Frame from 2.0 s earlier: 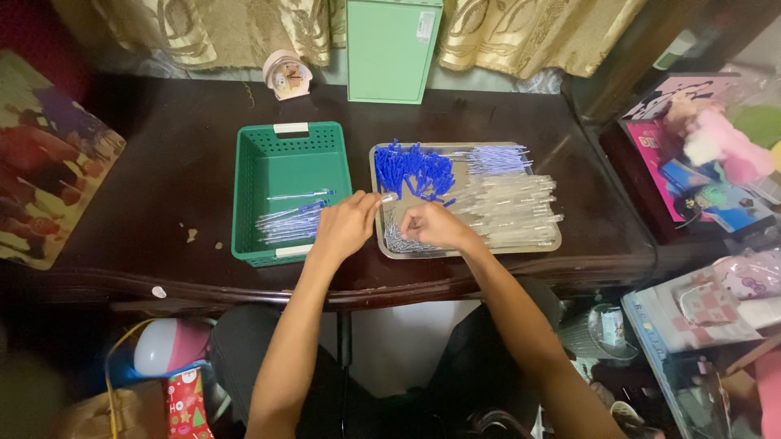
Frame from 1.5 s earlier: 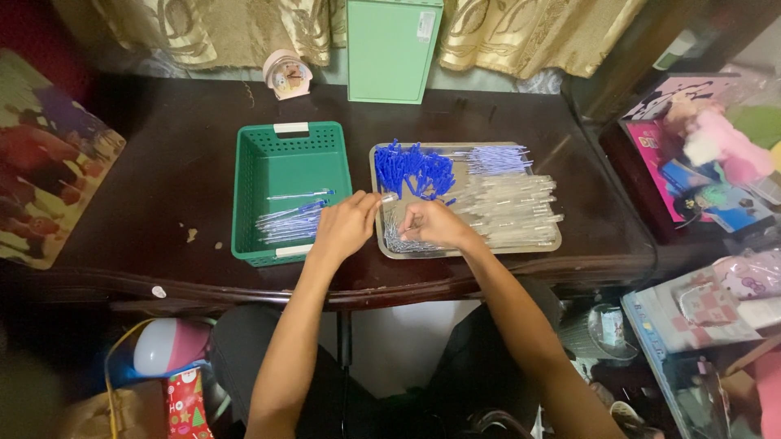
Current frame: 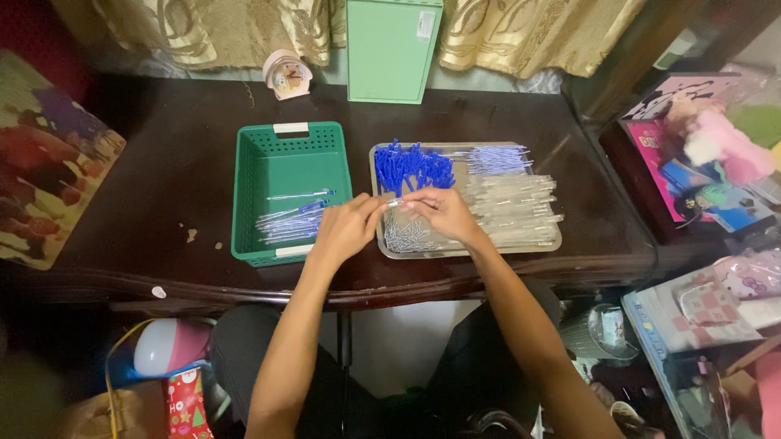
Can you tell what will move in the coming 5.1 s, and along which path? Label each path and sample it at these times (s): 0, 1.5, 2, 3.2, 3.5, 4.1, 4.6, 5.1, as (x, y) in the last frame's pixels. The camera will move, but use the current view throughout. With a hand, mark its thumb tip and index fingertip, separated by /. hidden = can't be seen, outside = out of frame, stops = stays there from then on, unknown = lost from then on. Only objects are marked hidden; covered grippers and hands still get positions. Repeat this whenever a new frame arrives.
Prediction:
thin pen ink refill: hidden hidden hidden hidden (468, 145) (413, 198) (403, 200) hidden
right hand: (409, 204)/(400, 195) (506, 163)/(502, 154) (500, 170)/(496, 166) (495, 152)/(495, 148) (473, 149)/(470, 147) (429, 201)/(411, 196) (431, 204)/(408, 200) (412, 206)/(397, 202)

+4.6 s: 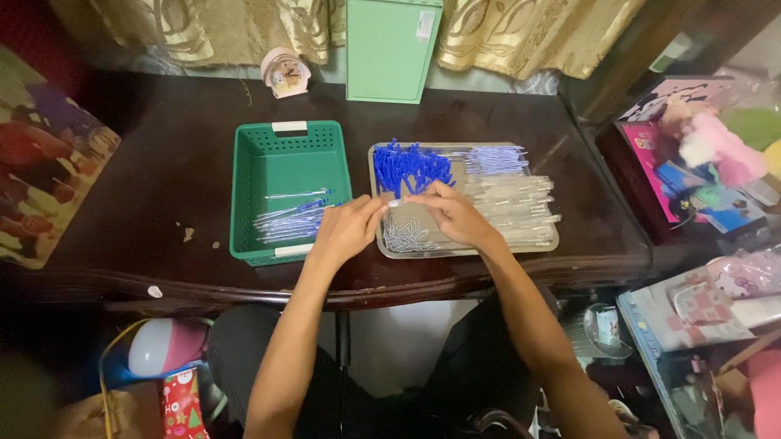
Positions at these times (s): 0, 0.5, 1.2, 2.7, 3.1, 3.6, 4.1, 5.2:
blue pen clicker: hidden hidden hidden hidden (421, 174) (401, 194) (405, 192) (393, 197)
right hand: (430, 204)/(407, 200) (411, 205)/(396, 202) (403, 161)/(392, 152) (408, 181)/(410, 174) (420, 182)/(408, 168) (409, 187)/(408, 181) (417, 185)/(418, 180) (401, 191)/(400, 187)

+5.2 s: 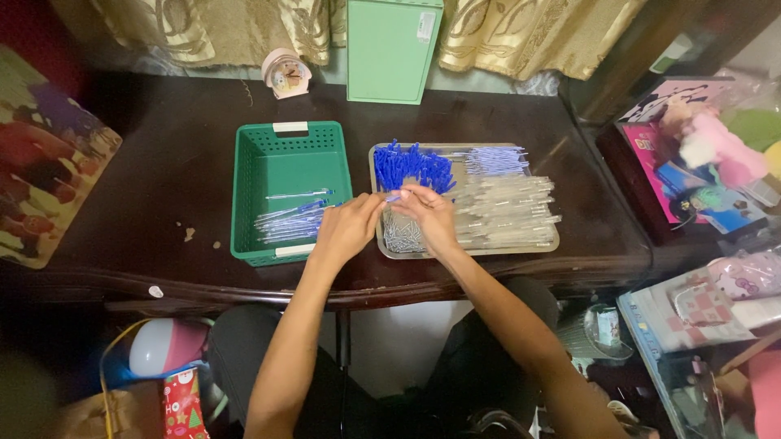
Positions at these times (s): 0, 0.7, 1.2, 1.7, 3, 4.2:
clear pen barrel: (387, 199) (376, 197) (279, 200) hidden hidden hidden
left hand: (385, 206)/(384, 204) (380, 203)/(377, 200) (305, 200)/(307, 204) (296, 217)/(298, 220) (491, 229)/(492, 216) (439, 192)/(444, 194)
right hand: (403, 192)/(402, 187) (405, 192)/(402, 180) (445, 171)/(436, 167) (443, 176)/(435, 172) (494, 162)/(487, 158) (519, 157)/(512, 154)

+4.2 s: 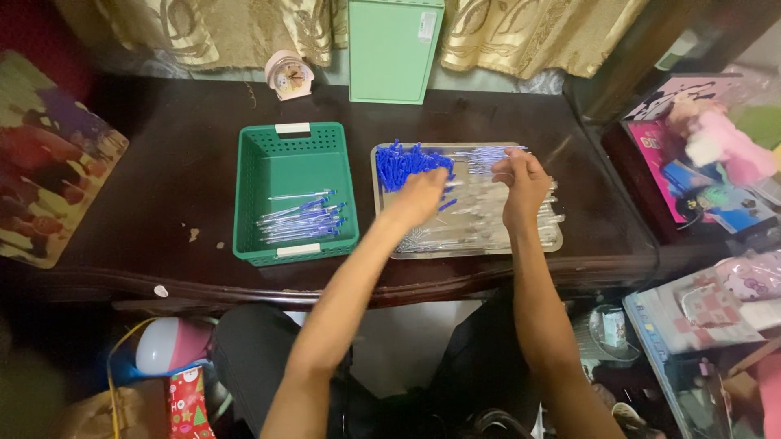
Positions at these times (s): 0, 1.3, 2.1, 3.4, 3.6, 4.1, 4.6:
clear pen barrel: (449, 184) (366, 192) (372, 198) (383, 206) stops
small metal spring: hidden hidden (394, 226) (404, 200) stops
left hand: (436, 189)/(440, 191) (368, 200)/(365, 194) (374, 206)/(373, 200) (384, 211)/(385, 208) stops
right hand: (515, 153)/(509, 151) (394, 239)/(387, 239) (400, 232)/(394, 227) (406, 205)/(416, 194) stops

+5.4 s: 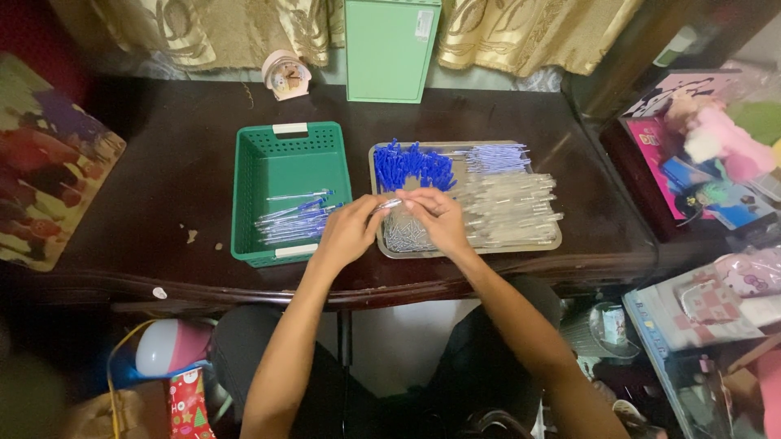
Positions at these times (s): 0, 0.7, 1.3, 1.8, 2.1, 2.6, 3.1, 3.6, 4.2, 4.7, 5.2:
thin pen ink refill: hidden hidden hidden hidden (472, 139) (419, 199) (405, 204) (398, 209) hidden hidden hidden
left hand: (390, 211)/(389, 207) (383, 209)/(384, 203) (382, 209)/(383, 205) (383, 210)/(383, 206) (384, 209)/(383, 205) (383, 212)/(384, 206) (383, 213)/(386, 209) (386, 216)/(387, 212) (382, 214)/(378, 218) (382, 210)/(384, 203) (382, 210)/(384, 203)
right hand: (402, 200)/(403, 189) (500, 157)/(494, 152) (496, 156)/(493, 158) (492, 152)/(492, 147) (477, 151)/(479, 145) (420, 199)/(416, 193) (413, 207)/(403, 203) (407, 211)/(399, 204) (385, 213)/(368, 197) (400, 179)/(391, 165) (414, 180)/(407, 169)

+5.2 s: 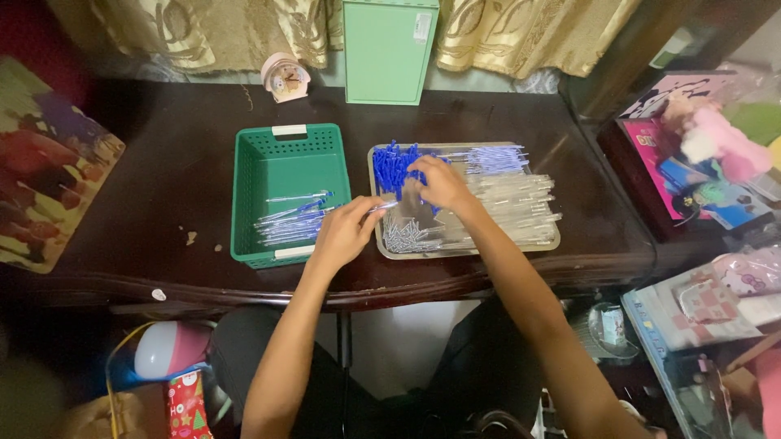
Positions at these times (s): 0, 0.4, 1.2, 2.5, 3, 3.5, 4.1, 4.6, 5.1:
blue pen clicker: hidden hidden hidden hidden hidden (420, 178) (398, 206) (393, 213) (395, 215)
right hand: (414, 183)/(408, 172) (409, 188)/(397, 178) (401, 190)/(401, 188) (406, 185)/(404, 187) (400, 186)/(402, 182) (411, 178)/(402, 174) (402, 206)/(392, 199) (400, 215)/(384, 193) (399, 220)/(380, 190)

